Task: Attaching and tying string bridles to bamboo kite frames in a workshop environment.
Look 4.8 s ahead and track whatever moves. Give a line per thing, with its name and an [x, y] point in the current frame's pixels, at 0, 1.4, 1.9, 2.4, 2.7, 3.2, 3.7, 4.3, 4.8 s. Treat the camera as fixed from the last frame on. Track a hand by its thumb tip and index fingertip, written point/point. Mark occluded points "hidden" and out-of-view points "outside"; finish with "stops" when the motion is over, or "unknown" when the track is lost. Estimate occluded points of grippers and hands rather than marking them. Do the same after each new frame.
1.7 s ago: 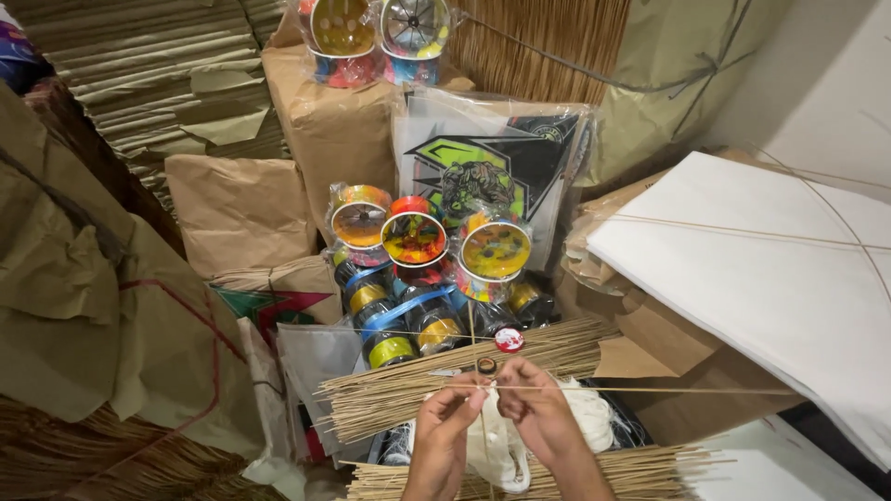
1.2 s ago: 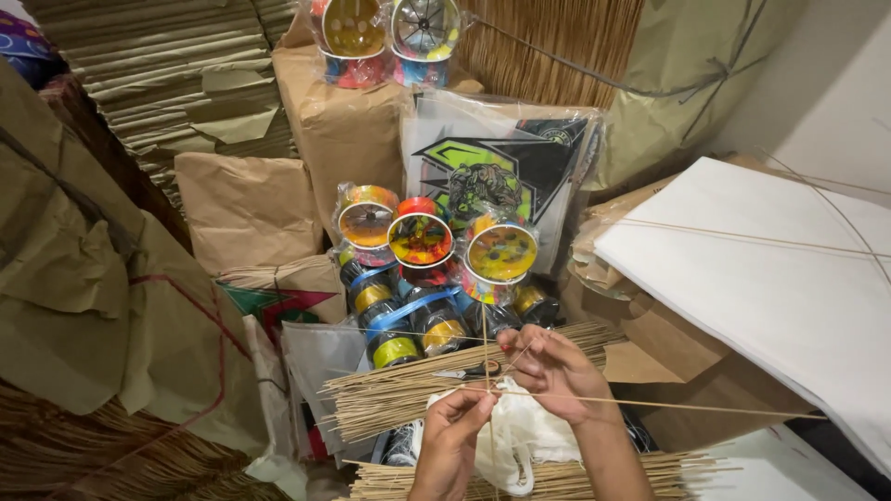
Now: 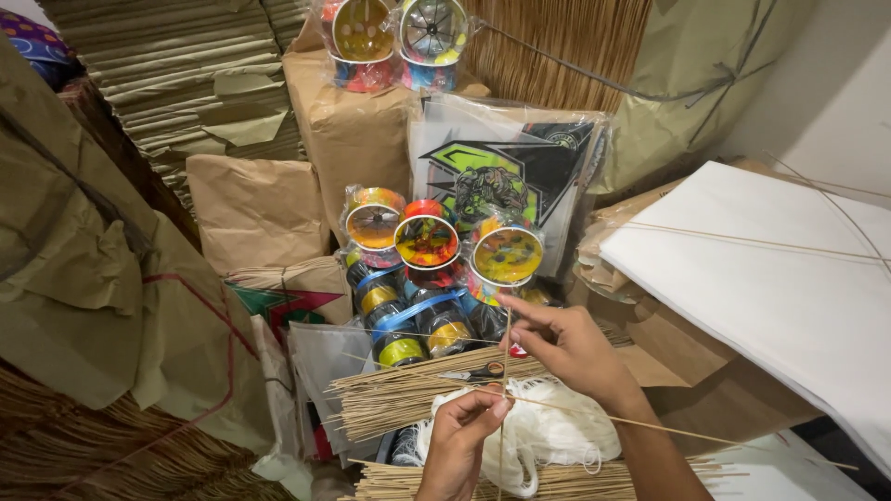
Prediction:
cross-shaped bamboo kite frame: [504, 395] [492, 391] [489, 391] [491, 394] [491, 395] [494, 399] [510, 409] [514, 411] [505, 401]
left hand: [506, 404]/[508, 402] [496, 399]/[499, 397] [491, 401]/[496, 397] [494, 403]/[498, 402] [493, 403]/[498, 405] [497, 408]/[499, 404] [513, 420]/[513, 418] [516, 420]/[515, 420] [510, 412]/[510, 409]
right hand: [511, 332]/[493, 294] [520, 357]/[507, 326] [540, 381]/[526, 371] [527, 402]/[519, 415] [524, 402]/[519, 417] [521, 396]/[521, 407] [531, 360]/[520, 360] [525, 349]/[508, 336] [509, 395]/[502, 393]

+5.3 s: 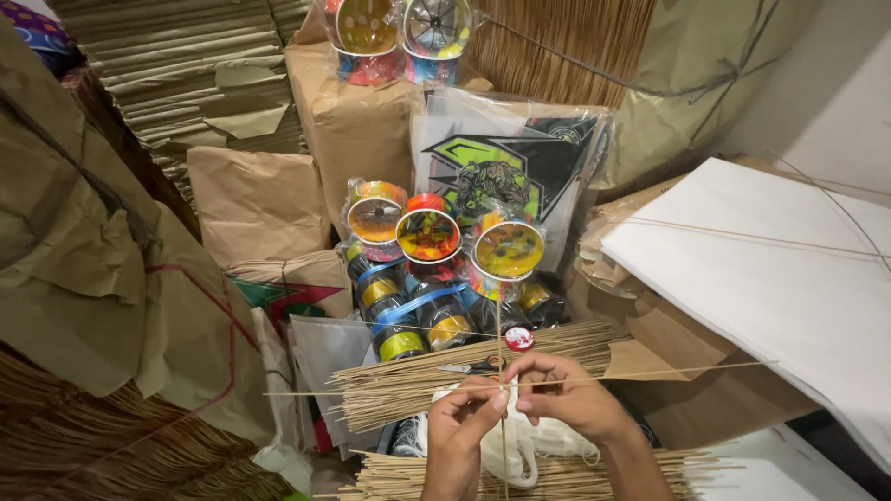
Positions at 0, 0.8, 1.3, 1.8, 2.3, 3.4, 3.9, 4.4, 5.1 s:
right hand: [513, 400]/[507, 386] [511, 377]/[517, 378] [509, 381]/[512, 388] [566, 334]/[561, 347] [507, 330]/[496, 280] [503, 336]/[490, 271] [535, 328]/[536, 323] [526, 391]/[525, 398] [574, 321]/[574, 338]

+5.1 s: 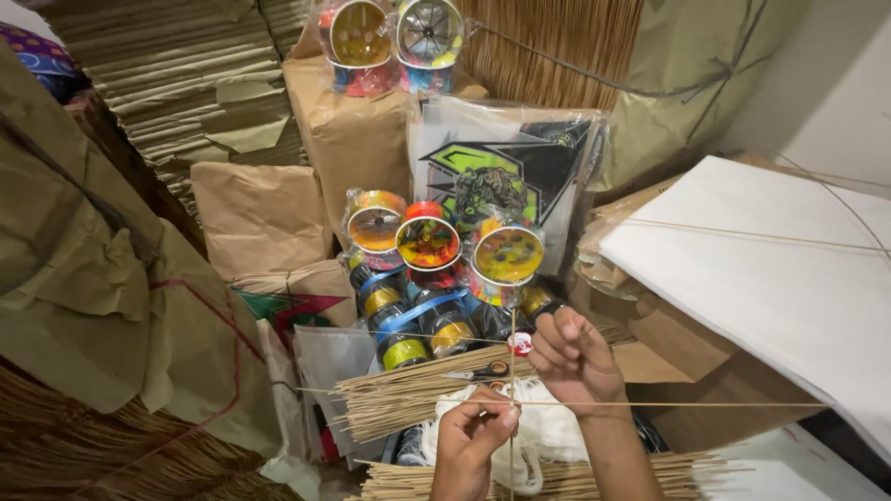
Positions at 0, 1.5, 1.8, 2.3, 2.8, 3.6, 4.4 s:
cross-shaped bamboo kite frame: [512, 404] [505, 400] [505, 398] [501, 399] [503, 400] [521, 406] [515, 372]
left hand: [514, 411]/[512, 411] [508, 410]/[507, 410] [507, 409]/[507, 409] [505, 409]/[504, 411] [506, 410]/[505, 410] [523, 415]/[523, 416] [520, 385]/[521, 382]
right hand: [570, 324]/[571, 341] [527, 363]/[520, 338] [543, 379]/[532, 362] [535, 408]/[533, 416] [525, 425]/[524, 433] [520, 358]/[511, 355] [521, 373]/[502, 370]

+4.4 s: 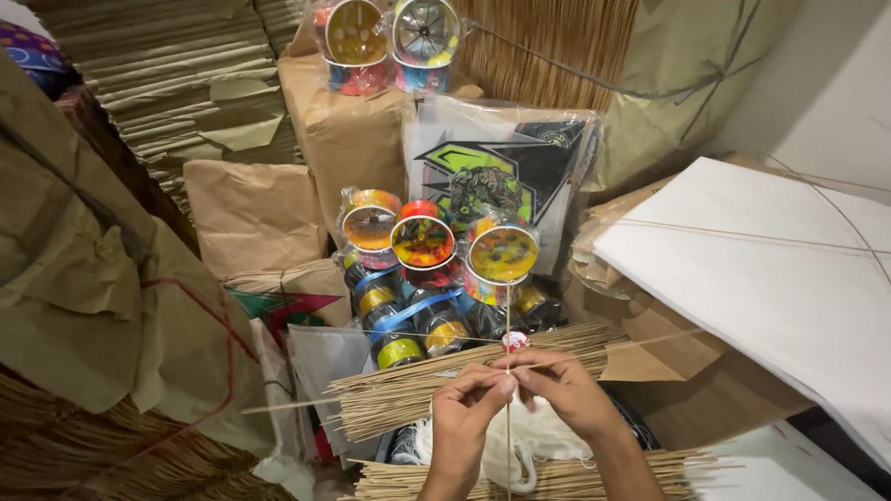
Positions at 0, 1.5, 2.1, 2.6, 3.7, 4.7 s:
cross-shaped bamboo kite frame: [508, 372] [496, 364] [498, 370] [486, 363] stops
left hand: [514, 384]/[515, 381] [499, 373]/[499, 369] [503, 380]/[506, 378] [490, 369]/[492, 365] [492, 374]/[496, 371] [484, 372]/[488, 368]
right hand: [514, 372]/[496, 369] [526, 389]/[523, 405] [522, 358]/[510, 366] [525, 357]/[513, 347] [497, 385]/[481, 361] [515, 368]/[505, 376]

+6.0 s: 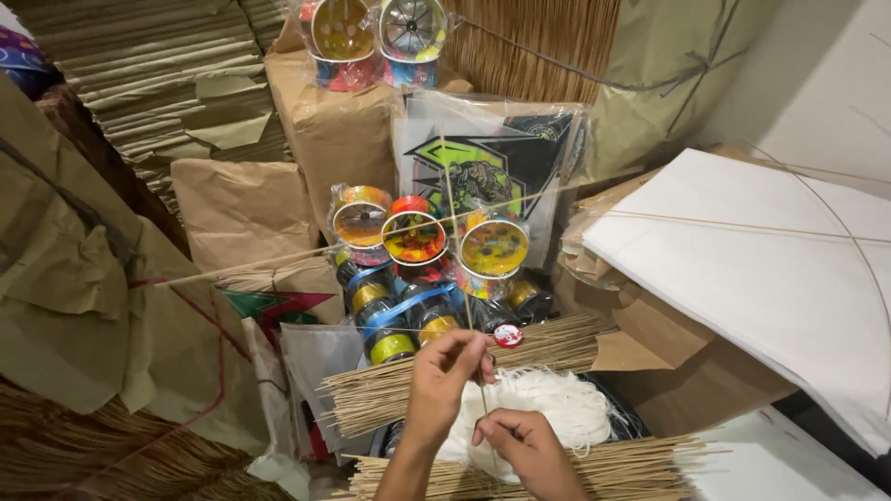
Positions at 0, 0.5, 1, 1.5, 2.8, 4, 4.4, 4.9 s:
cross-shaped bamboo kite frame: [458, 244] [318, 195] [242, 213] [469, 249] [482, 266] [323, 234] [326, 239] [479, 259]
left hand: [476, 338]/[489, 343] [371, 267]/[384, 264] [304, 267]/[313, 261] [494, 339]/[503, 345] [510, 366]/[522, 361] [382, 318]/[393, 315] [391, 323]/[398, 325] [494, 374]/[503, 379]
right hand: [479, 425]/[475, 449] [518, 449]/[501, 471] [656, 397]/[640, 398] [560, 376]/[547, 378] [523, 359]/[512, 358] [593, 364]/[586, 367] [588, 370]/[586, 372] [524, 317]/[508, 296]

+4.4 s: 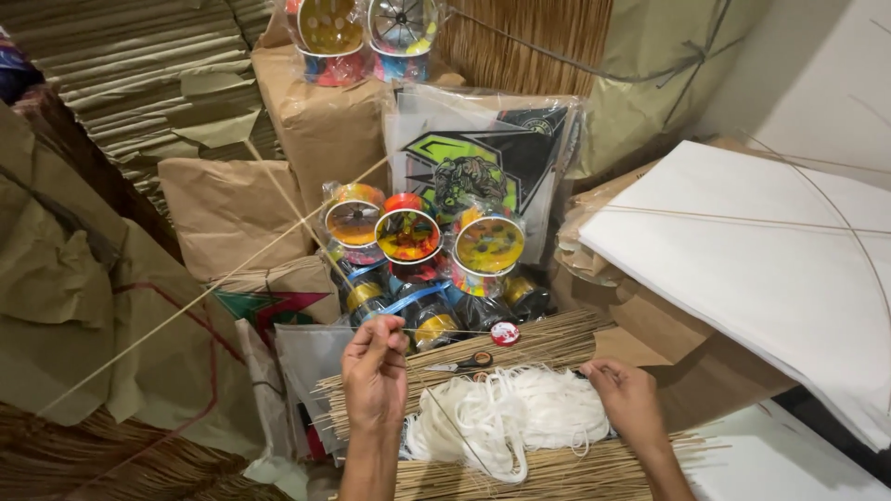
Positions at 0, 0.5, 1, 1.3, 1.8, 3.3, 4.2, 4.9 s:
cross-shaped bamboo kite frame: [313, 239] [471, 258] [486, 277] [483, 283] [444, 305] [450, 315] [446, 304] [451, 311]
left hand: [383, 324]/[390, 326] [489, 376]/[497, 380] [494, 393]/[505, 397] [463, 360]/[465, 348] [443, 309]/[451, 311] [446, 315]/[454, 317] [442, 310]/[445, 299] [449, 319]/[449, 306]
right hand: [585, 367]/[583, 369] [518, 317]/[501, 294] [483, 291]/[469, 300] [480, 296]/[466, 307] [461, 333]/[448, 336] [459, 322]/[453, 329] [538, 313]/[558, 308] [486, 320]/[485, 308]

